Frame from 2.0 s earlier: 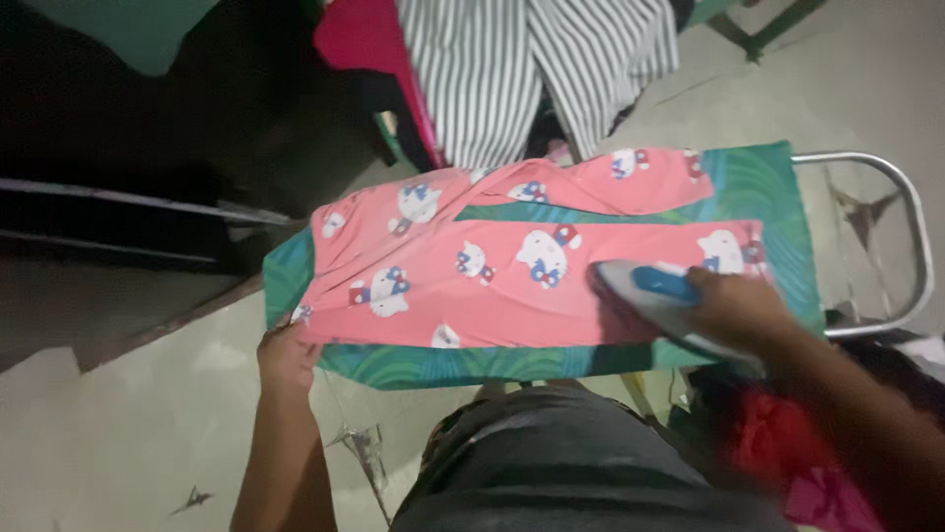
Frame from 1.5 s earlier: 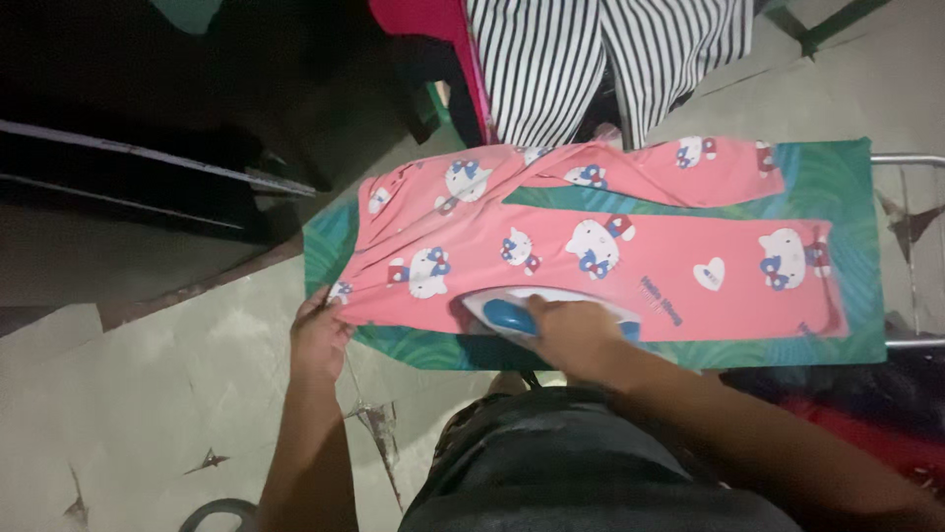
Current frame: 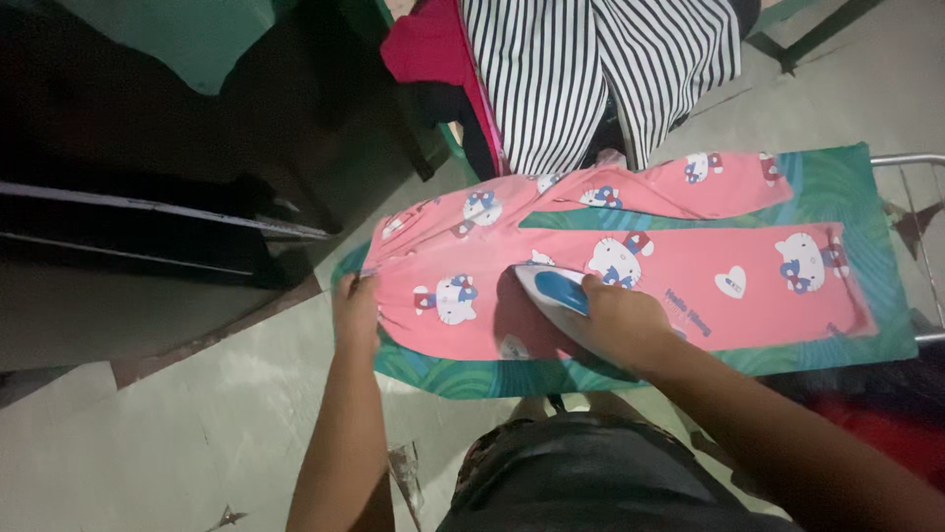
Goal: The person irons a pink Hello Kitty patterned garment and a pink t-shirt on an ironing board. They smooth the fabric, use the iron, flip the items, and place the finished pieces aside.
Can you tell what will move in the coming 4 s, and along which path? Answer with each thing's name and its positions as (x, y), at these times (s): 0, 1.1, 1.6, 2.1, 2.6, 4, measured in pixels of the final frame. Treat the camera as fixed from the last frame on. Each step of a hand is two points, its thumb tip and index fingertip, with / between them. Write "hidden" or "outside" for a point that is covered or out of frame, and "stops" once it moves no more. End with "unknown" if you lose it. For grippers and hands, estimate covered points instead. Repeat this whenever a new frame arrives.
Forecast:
blue and white iron: (579, 307) (483, 253) (566, 241) (848, 256) (902, 279) outside
pink Hello Kitty pants: (554, 259) (572, 243) (579, 233) (580, 255) (661, 251) outside
left hand: (372, 275)/(372, 275) (383, 250)/(383, 265) (382, 251)/(376, 260) (448, 224)/(441, 218) (606, 162)/(600, 153) outside
right hand: (571, 314)/(593, 288) (465, 270)/(470, 244) (538, 253)/(565, 227) (859, 243)/(883, 239) (919, 270)/(928, 278) outside

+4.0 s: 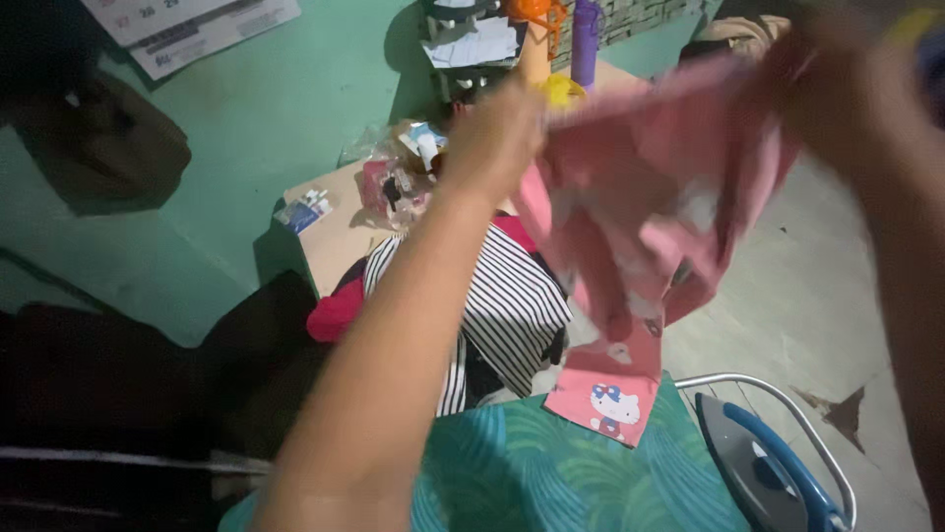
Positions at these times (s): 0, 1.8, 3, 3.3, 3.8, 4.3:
pink Hello Kitty pants: (642, 214) (612, 210) (480, 317) (496, 343) (435, 288) (423, 271)
right hand: (729, 151)/(742, 131) (679, 211)/(681, 209) (582, 226)/(579, 214) (581, 280)/(581, 264) (470, 162)/(470, 149) (460, 247)/(452, 219)

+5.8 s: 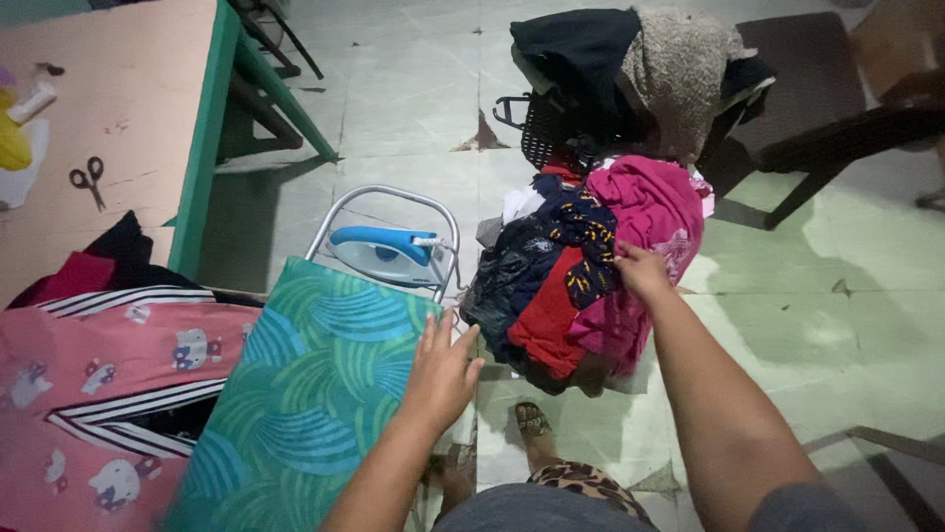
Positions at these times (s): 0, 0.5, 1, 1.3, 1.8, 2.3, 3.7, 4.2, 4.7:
magenta t-shirt with round logo: (647, 236) (749, 270) (866, 318) (684, 315) (341, 419) (379, 397) (376, 491) outside (318, 466)
left hand: (479, 363)/(474, 326) (570, 343)/(568, 308) (699, 361)/(694, 281) (622, 306)/(623, 273) (182, 475)/(190, 466) (275, 478)/(267, 467) outside outside (153, 519)/(83, 526)
right hand: (615, 262)/(619, 247) (770, 278)/(770, 276) (939, 258)/(930, 229) (784, 212)/(782, 174) outside (432, 291)/(428, 286) (473, 329)/(471, 319) (535, 366)/(529, 353) (335, 284)/(320, 249)

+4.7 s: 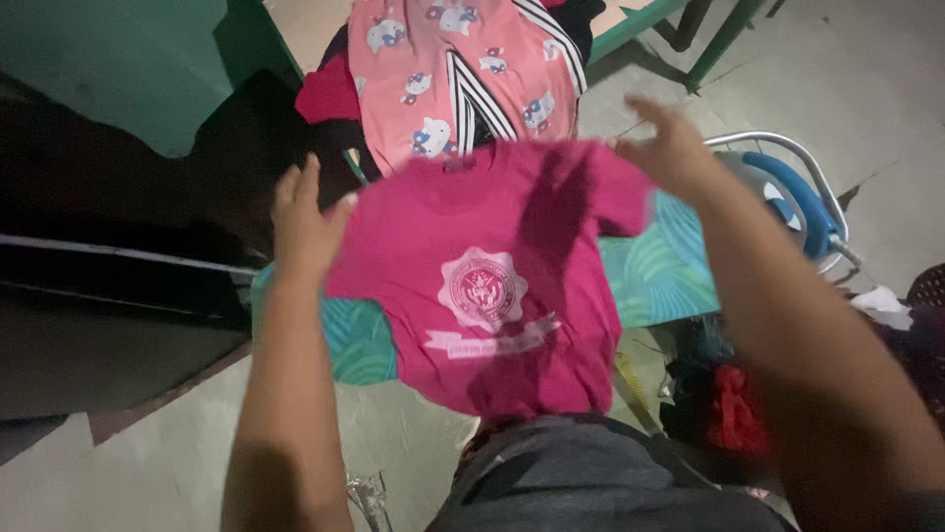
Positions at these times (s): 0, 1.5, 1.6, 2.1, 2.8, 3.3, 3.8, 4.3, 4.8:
blue and white iron: (783, 207) (783, 207) (783, 207) (783, 207) (783, 207) (756, 195) (631, 212) (630, 222) (631, 208)
magenta t-shirt with round logo: (487, 281) (488, 280) (488, 274) (494, 264) (493, 257) stops
left hand: (351, 206)/(314, 167) (398, 310)/(389, 306) (416, 280)/(409, 270) (492, 193)/(489, 171) (492, 176)/(487, 172) (489, 176)/(490, 171) (488, 175)/(482, 169) stops
right hand: (616, 157)/(628, 117) (650, 250)/(650, 253) (649, 235)/(651, 239) (670, 242)/(680, 243) (644, 170)/(655, 166) (753, 186)/(770, 180) (615, 196)/(638, 191) (613, 204)/(635, 203) (619, 191)/(639, 191)

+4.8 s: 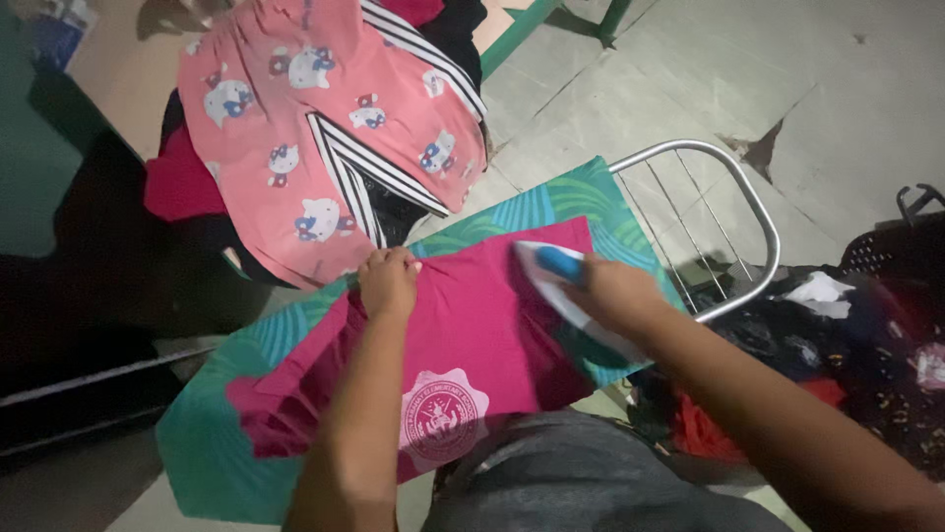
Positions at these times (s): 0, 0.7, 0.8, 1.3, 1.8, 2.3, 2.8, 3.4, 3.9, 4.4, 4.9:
blue and white iron: (579, 293) (621, 312) (640, 341) (604, 442) (568, 396) (562, 391) (511, 356) (506, 360) (482, 332) (506, 331) (526, 422)
magenta t-shirt with round logo: (440, 355) (433, 354) (434, 363) (427, 358) (428, 369) (433, 365) (427, 368) (429, 373) (424, 368) (429, 377) (443, 394)
left hand: (417, 266)/(409, 262) (411, 265)/(408, 262) (420, 261)/(422, 259) (589, 313)/(580, 296) (563, 276)/(547, 272) (482, 266)/(477, 258) (458, 266)/(449, 261) (428, 272)/(420, 266) (409, 289)/(407, 264) (404, 304)/(393, 284) (367, 336)/(360, 331)
right hand: (561, 287)/(583, 273) (613, 304)/(642, 298) (633, 337)/(661, 330) (601, 466)/(629, 454) (565, 404)/(595, 403) (547, 404)/(576, 396) (491, 360)/(521, 354) (478, 363)/(508, 352) (453, 337)/(487, 328) (475, 334)/(507, 324) (490, 450)/(514, 421)

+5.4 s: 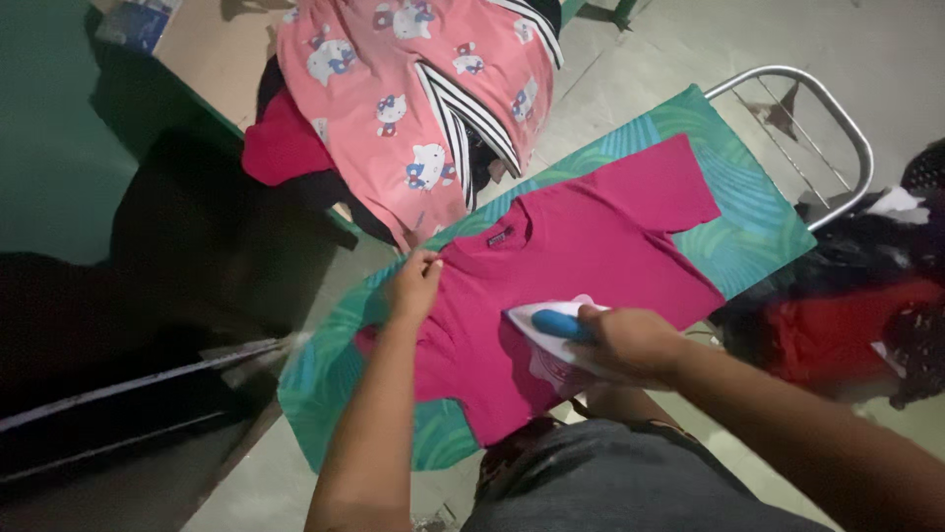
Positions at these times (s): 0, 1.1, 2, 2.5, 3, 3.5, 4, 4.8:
blue and white iron: (576, 338) (522, 358) (470, 318) (509, 362) (467, 360) (417, 351) (415, 353) (433, 362)
magenta t-shirt with round logo: (543, 293) (537, 294) (528, 295) (523, 291) (523, 287) (528, 273) (527, 270) (518, 276)
left hand: (442, 263)/(435, 261) (397, 327)/(390, 328) (402, 334)/(391, 333) (397, 326)/(385, 335) (383, 349)/(381, 348) (368, 361)/(362, 356) (365, 375)/(358, 368) (369, 403)/(353, 384)
right hand: (567, 346)/(580, 320) (500, 360)/(520, 342) (447, 316)/(478, 304) (489, 365)/(513, 342) (454, 364)/(478, 343) (388, 362)/(414, 331) (390, 375)/(398, 335) (403, 383)/(426, 346)

